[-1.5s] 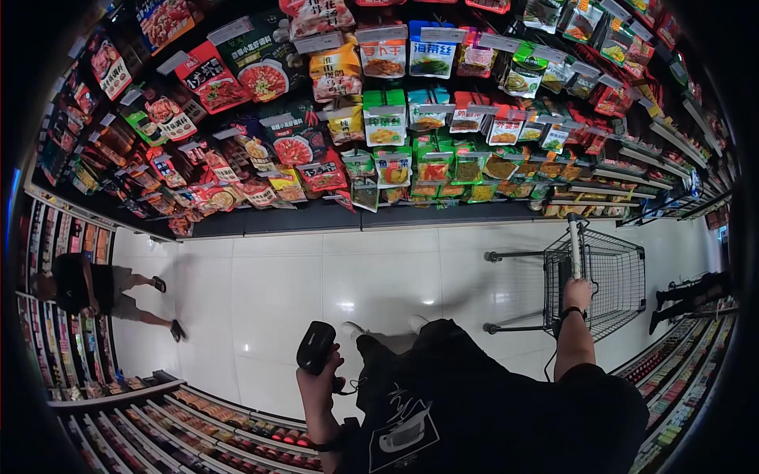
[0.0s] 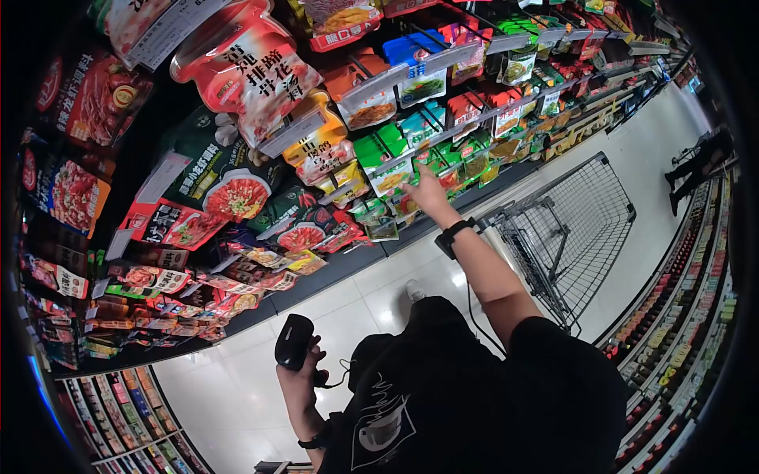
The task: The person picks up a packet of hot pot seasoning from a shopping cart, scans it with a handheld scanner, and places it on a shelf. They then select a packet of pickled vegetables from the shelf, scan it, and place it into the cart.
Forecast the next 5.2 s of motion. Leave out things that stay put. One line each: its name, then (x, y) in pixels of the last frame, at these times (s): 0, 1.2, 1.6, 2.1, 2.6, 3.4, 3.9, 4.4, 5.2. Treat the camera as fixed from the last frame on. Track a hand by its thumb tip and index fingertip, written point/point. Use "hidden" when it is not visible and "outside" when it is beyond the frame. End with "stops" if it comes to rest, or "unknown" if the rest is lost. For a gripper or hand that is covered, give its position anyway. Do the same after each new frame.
green and white pickled vegetable packet: (390, 173) (390, 186) (398, 226) (452, 283) (503, 331) (578, 253) (524, 236) (530, 217) (530, 217)
black handheld scanner: (294, 341) (264, 350) (262, 343) (267, 323) (289, 312) (418, 237) (428, 228) (413, 236) (349, 323)
left hand: (316, 348)/(306, 335) (280, 357)/(275, 346) (278, 351)/(276, 341) (279, 341)/(280, 331) (295, 330)/(299, 318) (427, 256)/(420, 250) (439, 245)/(431, 241) (426, 252)/(417, 249) (362, 341)/(358, 331)
right hand: (402, 185)/(417, 167) (389, 190)/(387, 183) (396, 229)/(394, 226) (443, 297)/(446, 289) (495, 346)/(494, 338) (596, 254)/(587, 251) (534, 229)/(534, 232) (532, 229)/(534, 239) (519, 306)/(523, 298)

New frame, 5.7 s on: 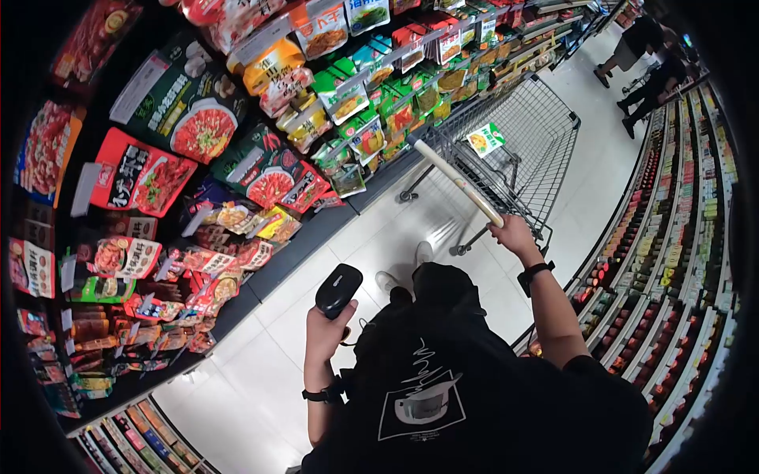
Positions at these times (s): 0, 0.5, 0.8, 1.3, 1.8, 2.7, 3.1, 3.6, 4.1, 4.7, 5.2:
wire shopping cart: (510, 160) (513, 155) (517, 158) (527, 166) (528, 177) (533, 188) (532, 188) (529, 187) (530, 185) (535, 178) (545, 169)
black handheld scanner: (338, 290) (362, 313) (397, 331) (439, 356) (436, 366) (391, 416) (397, 411) (429, 387) (489, 334) (503, 309) (499, 239)
left hand: (356, 303)/(349, 309) (381, 329)/(374, 319) (420, 341)/(409, 329) (460, 361)/(449, 354) (453, 373)/(448, 378) (409, 416)/(408, 417) (416, 415)/(412, 413) (445, 391)/(442, 396) (502, 342)/(495, 351) (514, 324)/(505, 331) (512, 255)/(503, 262)
right hand: (488, 227)/(499, 229) (497, 219)/(505, 224) (512, 226)/(520, 229) (534, 243)/(541, 243) (545, 264)/(551, 259) (545, 275)/(548, 271) (546, 277)/(551, 276) (546, 273)/(549, 270) (551, 272)/(551, 270) (565, 265)/(565, 264) (568, 255)/(569, 255)

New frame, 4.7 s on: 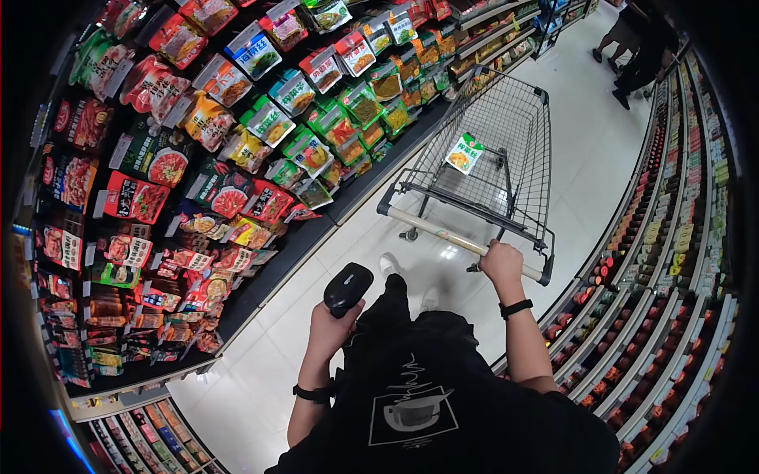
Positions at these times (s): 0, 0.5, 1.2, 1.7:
wire shopping cart: (483, 166) (485, 147) (492, 119) (493, 116)
black handheld scanner: (347, 288) (337, 220) (324, 177) (349, 137)
left hand: (362, 305)/(356, 312) (350, 234)/(345, 242) (333, 188)/(326, 199) (359, 145)/(354, 155)
right hand: (490, 253)/(493, 252) (496, 241)/(501, 242) (507, 208)/(513, 209) (500, 213)/(507, 207)

